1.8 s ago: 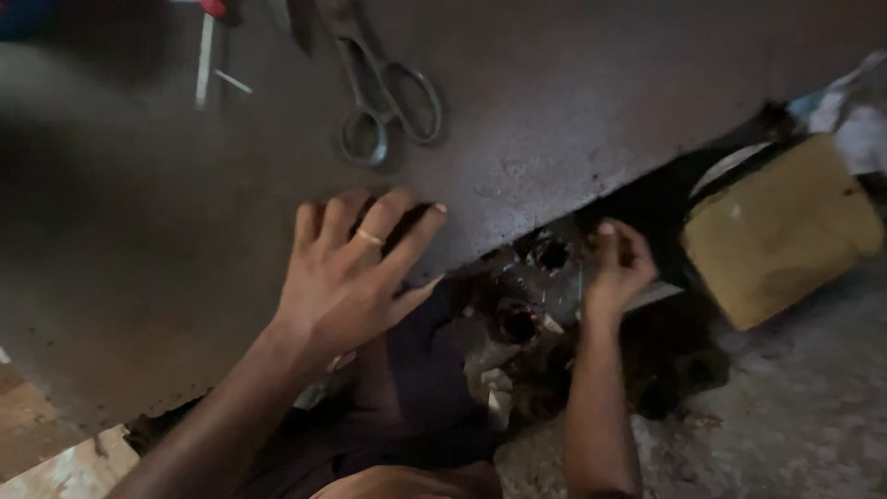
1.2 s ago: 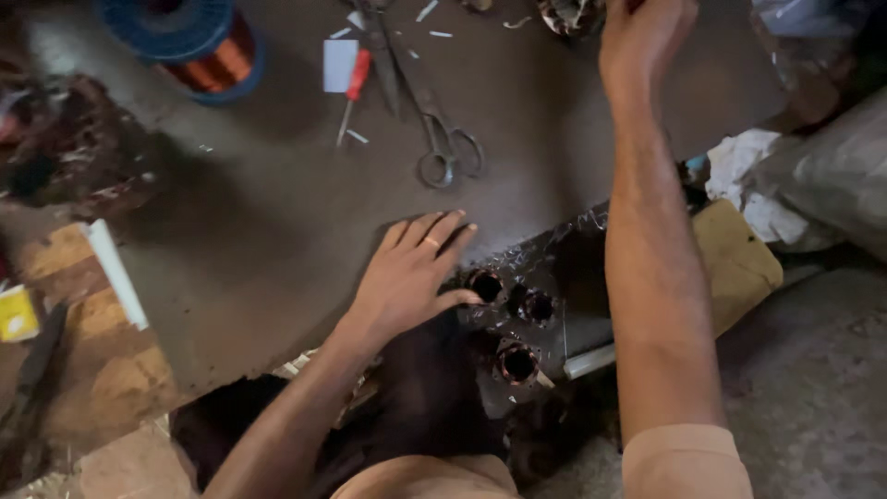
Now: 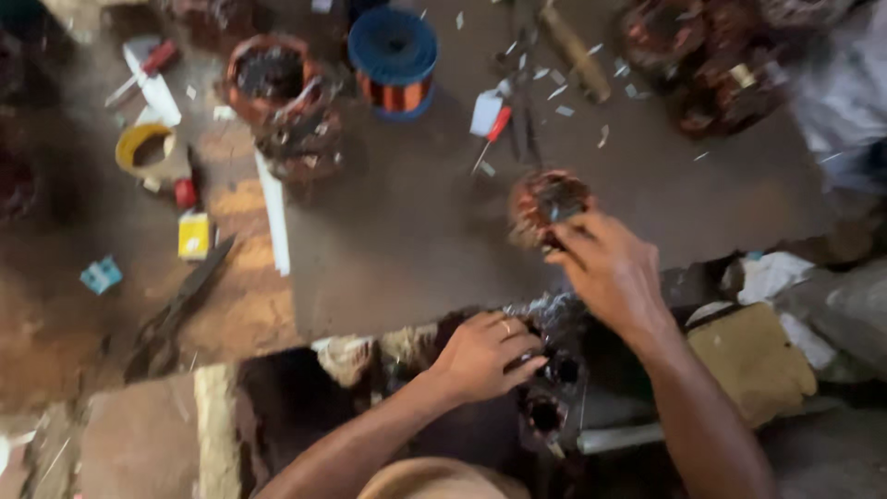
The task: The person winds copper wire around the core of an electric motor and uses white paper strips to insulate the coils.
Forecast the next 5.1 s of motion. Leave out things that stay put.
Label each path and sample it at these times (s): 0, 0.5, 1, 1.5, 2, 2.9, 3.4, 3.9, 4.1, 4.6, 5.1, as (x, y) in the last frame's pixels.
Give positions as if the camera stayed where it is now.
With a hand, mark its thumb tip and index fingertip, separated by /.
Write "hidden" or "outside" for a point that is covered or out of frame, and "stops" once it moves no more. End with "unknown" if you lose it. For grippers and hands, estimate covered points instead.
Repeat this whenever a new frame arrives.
small motor stator with copper windings: (552, 211) (464, 221) (473, 202) (486, 184) (482, 183) (483, 181) (477, 182) (469, 180) (465, 190) (470, 196) (465, 190)
left hand: (541, 362)/(536, 344) (445, 297)/(451, 230) (453, 256)/(458, 225) (471, 236)/(471, 213) (482, 260)/(464, 225) (465, 232)/(466, 213) (463, 229)/(452, 210) (447, 238)/(447, 207) (460, 251)/(449, 222) stops
right hand: (552, 255)/(555, 230) (477, 279)/(470, 233) (485, 258)/(483, 225) (491, 240)/(495, 212) (520, 227)/(494, 209) (488, 236)/(494, 208) (482, 244)/(475, 209) (510, 221)/(477, 199) (476, 249)/(473, 209) (475, 246)/(477, 219) (484, 240)/(468, 219)

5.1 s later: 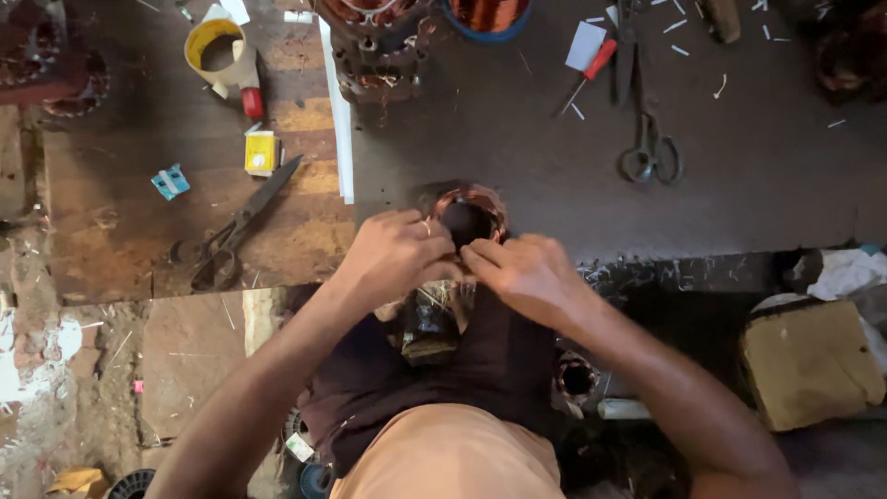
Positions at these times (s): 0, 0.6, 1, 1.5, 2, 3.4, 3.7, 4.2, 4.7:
left hand: (456, 275)/(445, 251) (447, 280)/(444, 257) (447, 280)/(439, 250) (446, 291)/(440, 254) (436, 271)/(436, 250) (421, 215)/(425, 177) (420, 216)/(416, 174) (433, 234)/(431, 177) (434, 228)/(432, 178)
right hand: (482, 270)/(469, 249) (468, 279)/(466, 252) (477, 274)/(470, 252) (489, 272)/(470, 248) (456, 275)/(458, 250) (446, 280)/(448, 243) (450, 283)/(447, 251) stops

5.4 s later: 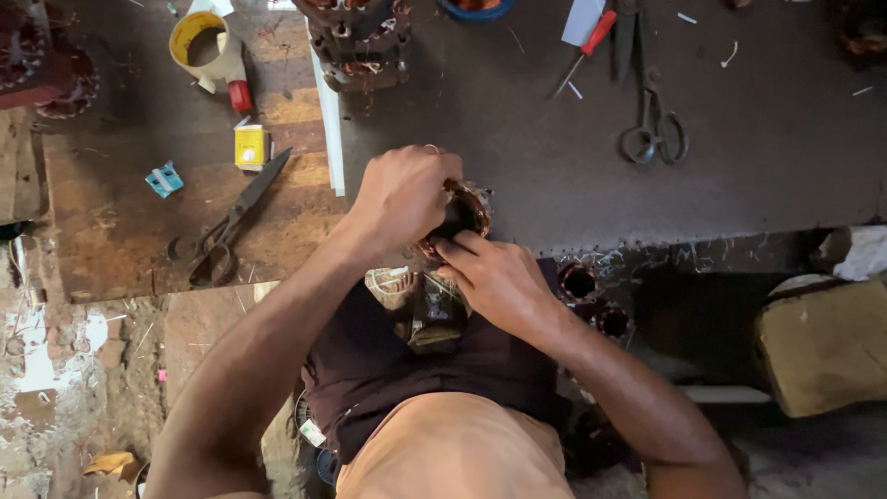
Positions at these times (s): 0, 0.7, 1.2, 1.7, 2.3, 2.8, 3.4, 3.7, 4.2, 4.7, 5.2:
left hand: (432, 195)/(447, 185) (426, 267)/(433, 237) (434, 259)/(441, 228) (431, 254)/(434, 235) (428, 265)/(428, 241) (432, 264)/(429, 243) (447, 184)/(449, 181) (395, 166)/(389, 161) (446, 267)/(441, 255) (450, 271)/(451, 259) (429, 287)/(404, 275)
right hand: (442, 272)/(438, 243) (468, 265)/(456, 236) (465, 261)/(455, 233) (451, 262)/(455, 237) (477, 265)/(450, 234) (465, 256)/(461, 237) (487, 238)/(491, 218) (496, 253)/(495, 242) (463, 266)/(472, 254) (476, 306)/(477, 303) (464, 280)/(485, 255)

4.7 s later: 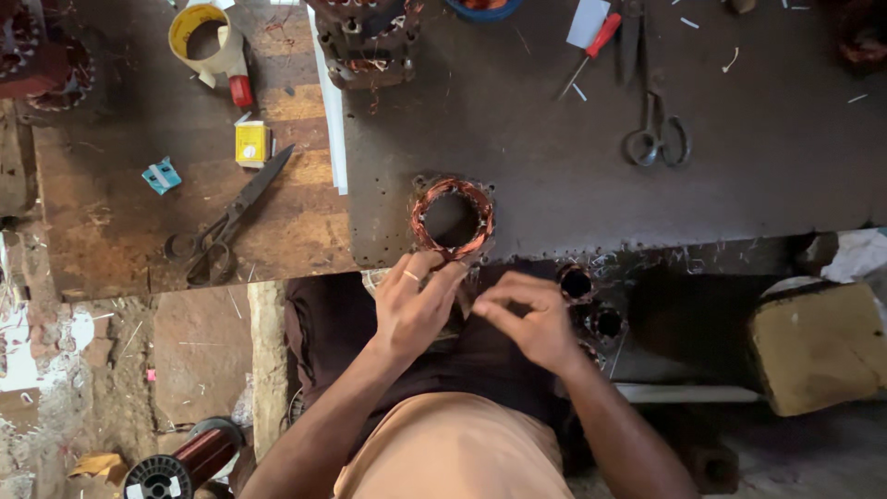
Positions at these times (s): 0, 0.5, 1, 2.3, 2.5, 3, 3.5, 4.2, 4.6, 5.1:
small motor stator with copper windings: (452, 219) (455, 220) (456, 221) (455, 219) (455, 219) (452, 221) (444, 226) (436, 224) stops
left hand: (457, 272)/(459, 260) (434, 287)/(409, 275) (463, 269)/(454, 264) (450, 314)/(438, 298) (446, 274)/(437, 258) (477, 277)/(468, 241) (476, 266)/(465, 234) (447, 230)/(455, 201) (461, 262)/(479, 225) (459, 218)/(463, 209)
right hand: (482, 307)/(483, 304) (470, 281)/(491, 255) (536, 256)/(537, 254) (512, 271)/(515, 262) (517, 299)/(519, 289) (517, 240)/(521, 232) (486, 257)/(499, 190) (467, 254)/(475, 232) (488, 278)/(492, 275) (495, 261)/(506, 213)

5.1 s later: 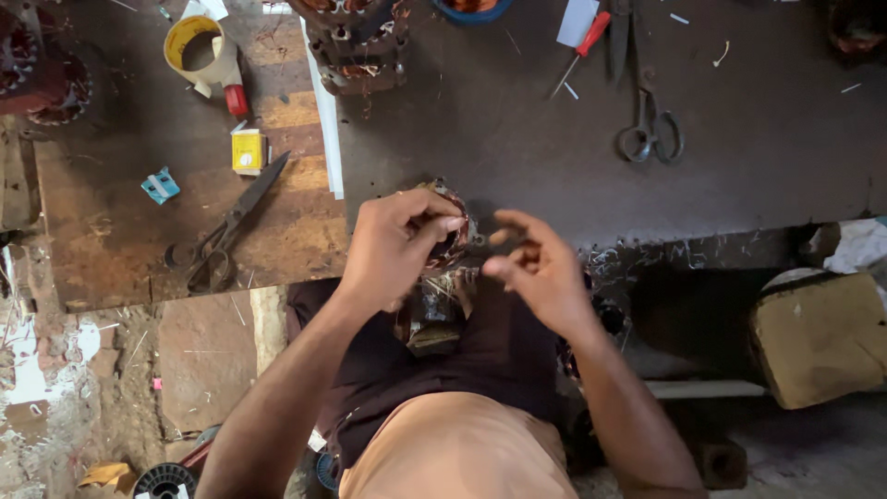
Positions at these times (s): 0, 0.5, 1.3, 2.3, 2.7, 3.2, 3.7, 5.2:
left hand: (454, 222)/(459, 213) (451, 259)/(480, 233) (454, 255)/(454, 234) (458, 262)/(457, 247) (422, 258)/(439, 227) (427, 215)/(432, 181) (422, 151)/(422, 139) (430, 202)/(428, 185)
right hand: (492, 263)/(503, 216) (486, 268)/(488, 271) (477, 265)/(476, 255) (473, 342)/(475, 332) (473, 235)/(480, 207) (507, 180)/(503, 181) (475, 227)/(476, 185) (565, 177)/(554, 172)

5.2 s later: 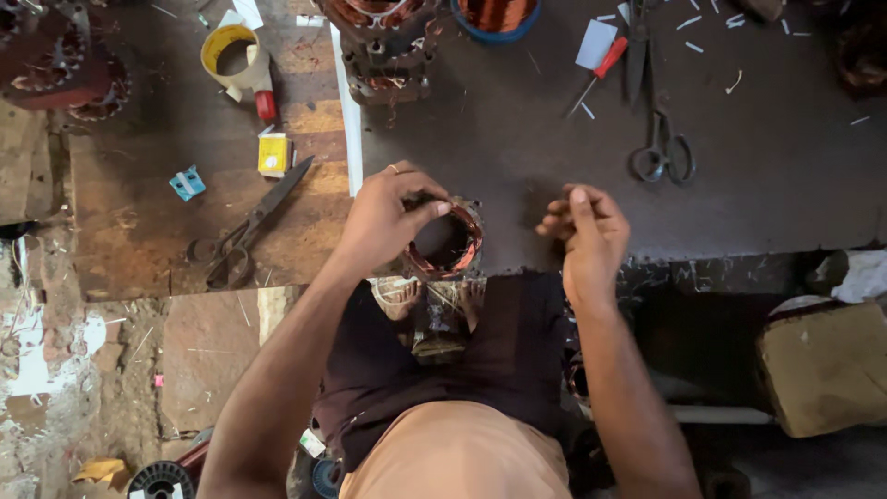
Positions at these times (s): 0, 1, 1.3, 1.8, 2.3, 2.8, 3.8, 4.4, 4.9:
left hand: (447, 209)/(446, 193) (425, 198)/(419, 188) (347, 174)/(352, 170) (453, 265)/(457, 240) (460, 269)/(470, 254) (460, 267)/(451, 258) (458, 265)/(459, 248) (465, 278)/(463, 266) (456, 274)/(448, 263)
right hand: (578, 193)/(567, 188) (508, 222)/(503, 212) (555, 214)/(549, 213) (469, 277)/(469, 248) (477, 267)/(474, 259) (569, 211)/(567, 218) (562, 267)/(553, 267) (499, 285)/(488, 260) (534, 241)/(523, 234)

